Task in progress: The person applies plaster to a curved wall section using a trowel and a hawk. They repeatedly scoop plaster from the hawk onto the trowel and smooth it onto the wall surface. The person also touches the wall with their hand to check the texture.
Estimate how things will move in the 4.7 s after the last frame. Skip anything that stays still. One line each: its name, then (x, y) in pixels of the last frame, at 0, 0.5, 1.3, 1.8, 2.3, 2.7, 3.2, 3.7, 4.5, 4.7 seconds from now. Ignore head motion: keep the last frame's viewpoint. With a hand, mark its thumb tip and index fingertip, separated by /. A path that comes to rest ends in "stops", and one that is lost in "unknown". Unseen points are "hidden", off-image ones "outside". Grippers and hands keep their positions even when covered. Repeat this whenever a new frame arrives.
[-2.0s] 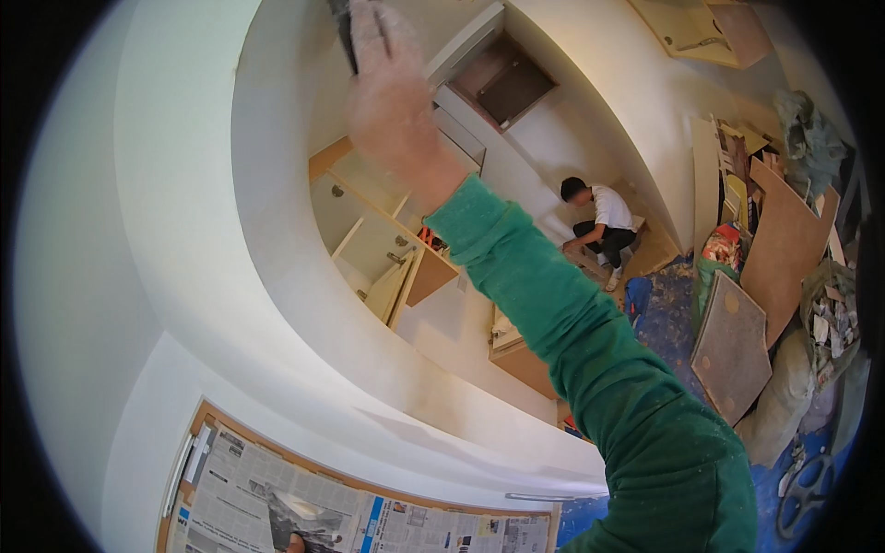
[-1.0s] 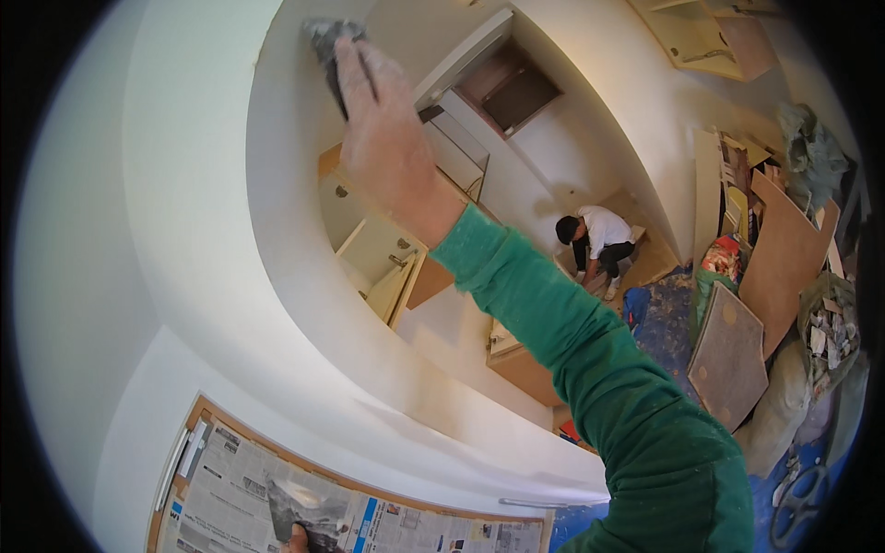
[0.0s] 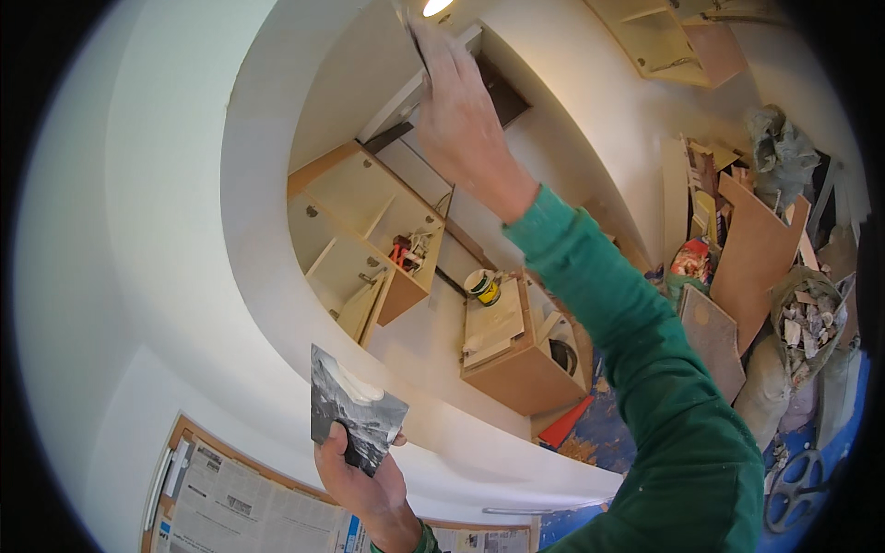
flat steel plaster scraper: (412, 35) (295, 141) (414, 101) outside (343, 30) (267, 158) outside (301, 186) (408, 33) (378, 61)
steel scraper with white plaster: (354, 408) (338, 443) (357, 387) (356, 401) (348, 431) (343, 443) (381, 418) (381, 417) (387, 460) (410, 467)
left hand: (328, 430)/(340, 403) (316, 461)/(325, 440) (338, 406)/(346, 382) (335, 420)/(342, 393) (328, 451)/(336, 423) (324, 463)/(332, 437) (359, 440)/(366, 413) (360, 436)/(367, 411) (368, 472)/(376, 450) (390, 481)/(397, 459)
right hand: (432, 88)/(421, 23) (329, 185)/(304, 135) (464, 140)/(433, 86) (449, 0)/outside (356, 66)/outside (311, 202)/(267, 151) outside (296, 173)/(306, 155) (421, 4)/(409, 6) (382, 40)/(380, 42)

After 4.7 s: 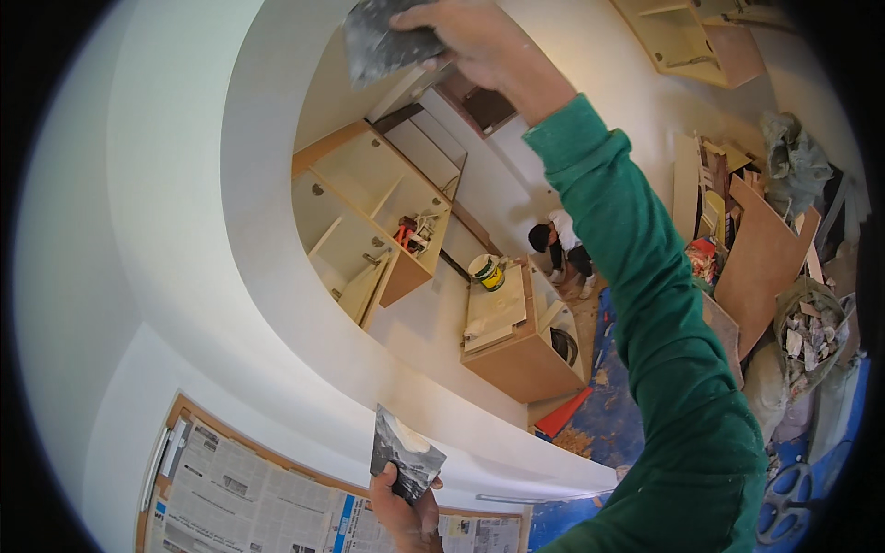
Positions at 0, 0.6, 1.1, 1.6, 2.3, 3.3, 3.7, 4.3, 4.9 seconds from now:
flat steel plaster scraper: (390, 36) (498, 346) (594, 393) (633, 404) (673, 446) (606, 519) (615, 548) outside outside
steel scraper with white plaster: (405, 453) (457, 415) (573, 413) (576, 424) (643, 446) (517, 499) (476, 466) (567, 504) outside
left hand: (384, 467)/(392, 445) (441, 425)/(454, 408) (556, 428)/(569, 399) (564, 427)/(576, 416) (624, 473)/(640, 443) (498, 502)/(500, 492) (464, 467)/(470, 449) (552, 514)/(563, 498) outside
right hand: (396, 14)/(394, 16) (520, 359)/(494, 341) (601, 387)/(586, 386) (639, 405)/(622, 388) (679, 440)/(666, 431) (603, 530)/(606, 519) outside/(621, 543) outside outside

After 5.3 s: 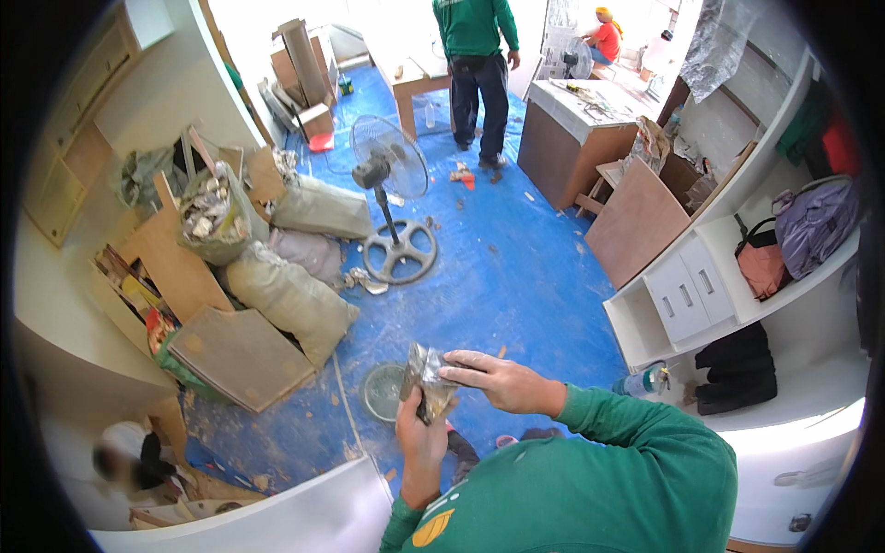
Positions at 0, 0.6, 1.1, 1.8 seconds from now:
flat steel plaster scraper: (434, 366) (522, 270) (484, 177) (537, 247)
steel scraper with white plaster: (426, 393) (499, 280) (457, 217) (346, 209)
left hand: (417, 390)/(424, 372) (485, 302)/(505, 269) (443, 214)/(449, 209) (331, 207)/(340, 203)
right hand: (490, 380)/(447, 363) (531, 263)/(513, 264) (513, 200)/(497, 170) (534, 255)/(533, 247)

